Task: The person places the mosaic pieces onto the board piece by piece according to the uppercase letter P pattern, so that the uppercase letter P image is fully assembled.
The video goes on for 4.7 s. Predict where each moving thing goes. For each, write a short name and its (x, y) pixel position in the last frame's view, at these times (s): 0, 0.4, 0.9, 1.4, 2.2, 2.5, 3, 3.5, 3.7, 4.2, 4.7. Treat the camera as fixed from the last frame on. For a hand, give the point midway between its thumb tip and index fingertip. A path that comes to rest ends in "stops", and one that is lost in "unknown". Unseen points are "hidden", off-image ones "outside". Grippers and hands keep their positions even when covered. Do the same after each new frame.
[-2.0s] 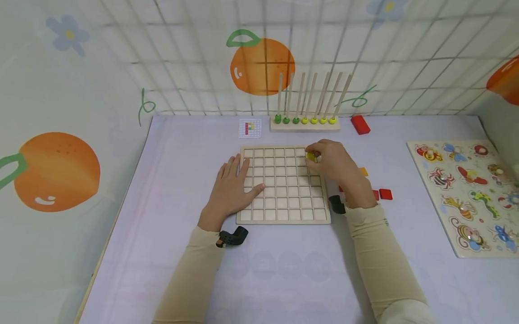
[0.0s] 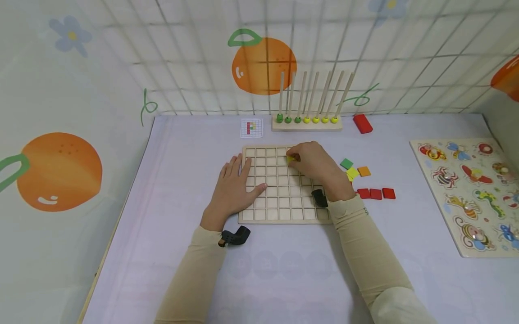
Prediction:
orange square mosaic tile: (364, 171) (364, 171) (364, 171) (364, 171) (363, 172) (363, 170) (360, 167) (359, 160) (358, 159) (351, 157) (333, 155)
right hand: (286, 159) (287, 159) (293, 157) (327, 156) (362, 172) (361, 172) (360, 169) (359, 163) (358, 161) (350, 159) (333, 158)

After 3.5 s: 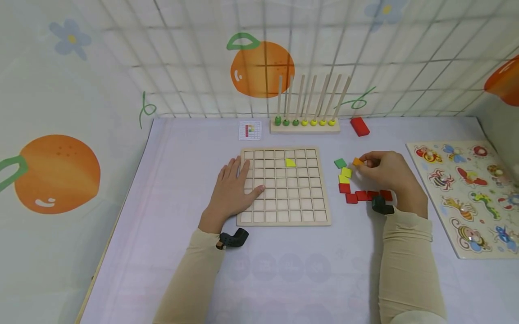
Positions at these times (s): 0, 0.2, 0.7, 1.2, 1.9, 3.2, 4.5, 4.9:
orange square mosaic tile: (357, 162) (356, 161) (348, 159) (331, 157) (304, 160) (279, 160) stops
right hand: (356, 165) (356, 163) (348, 161) (331, 160) (304, 162) (278, 161) stops

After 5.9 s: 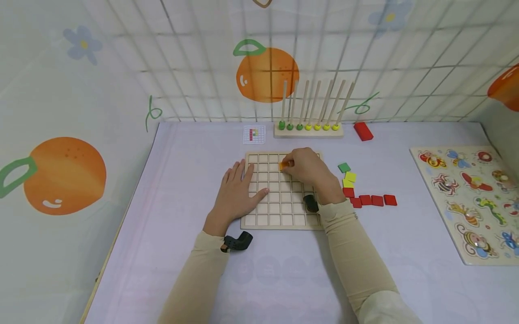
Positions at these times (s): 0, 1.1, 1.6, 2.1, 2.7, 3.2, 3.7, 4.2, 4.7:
red square mosaic tile: (390, 200) (390, 200) (390, 200) (390, 200) (390, 200) (388, 192) (386, 186) (384, 184) (381, 183)
right hand: (281, 167) (312, 165) (358, 176) (395, 190) (389, 200) (388, 195) (387, 191) (384, 189) (381, 186)

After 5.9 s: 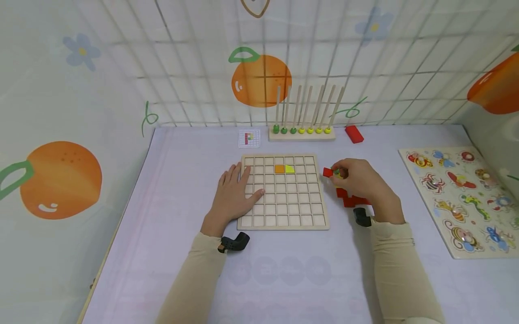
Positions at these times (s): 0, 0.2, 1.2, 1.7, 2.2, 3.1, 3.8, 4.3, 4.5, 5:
red square mosaic tile: (328, 173) (319, 171) (273, 170) (263, 170) (267, 169) stops
right hand: (330, 176) (321, 175) (275, 172) (266, 171) stops

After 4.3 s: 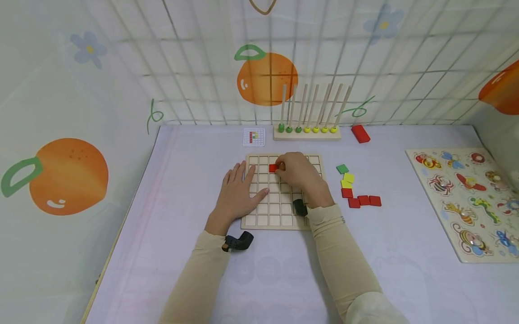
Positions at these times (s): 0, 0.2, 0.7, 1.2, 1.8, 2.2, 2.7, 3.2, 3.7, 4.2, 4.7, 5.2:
right hand: (274, 168) (274, 168) (273, 168) (274, 168) (289, 167) (319, 169) (378, 193) (376, 201) (377, 202) (379, 200) stops

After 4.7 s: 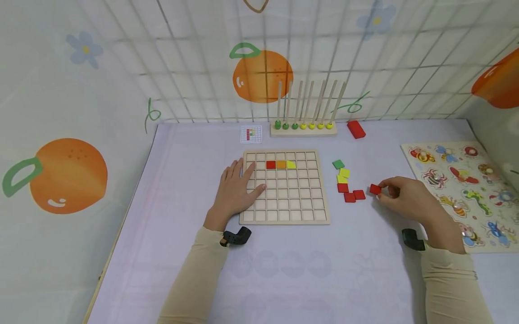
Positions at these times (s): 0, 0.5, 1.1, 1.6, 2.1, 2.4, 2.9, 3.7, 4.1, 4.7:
red square mosaic tile: (375, 190) (373, 189) (370, 186) (356, 180) (329, 173) (311, 173) (291, 175) (274, 176) stops
right hand: (375, 194) (373, 193) (370, 191) (358, 183) (332, 177) (315, 177) (295, 177) (278, 176) stops

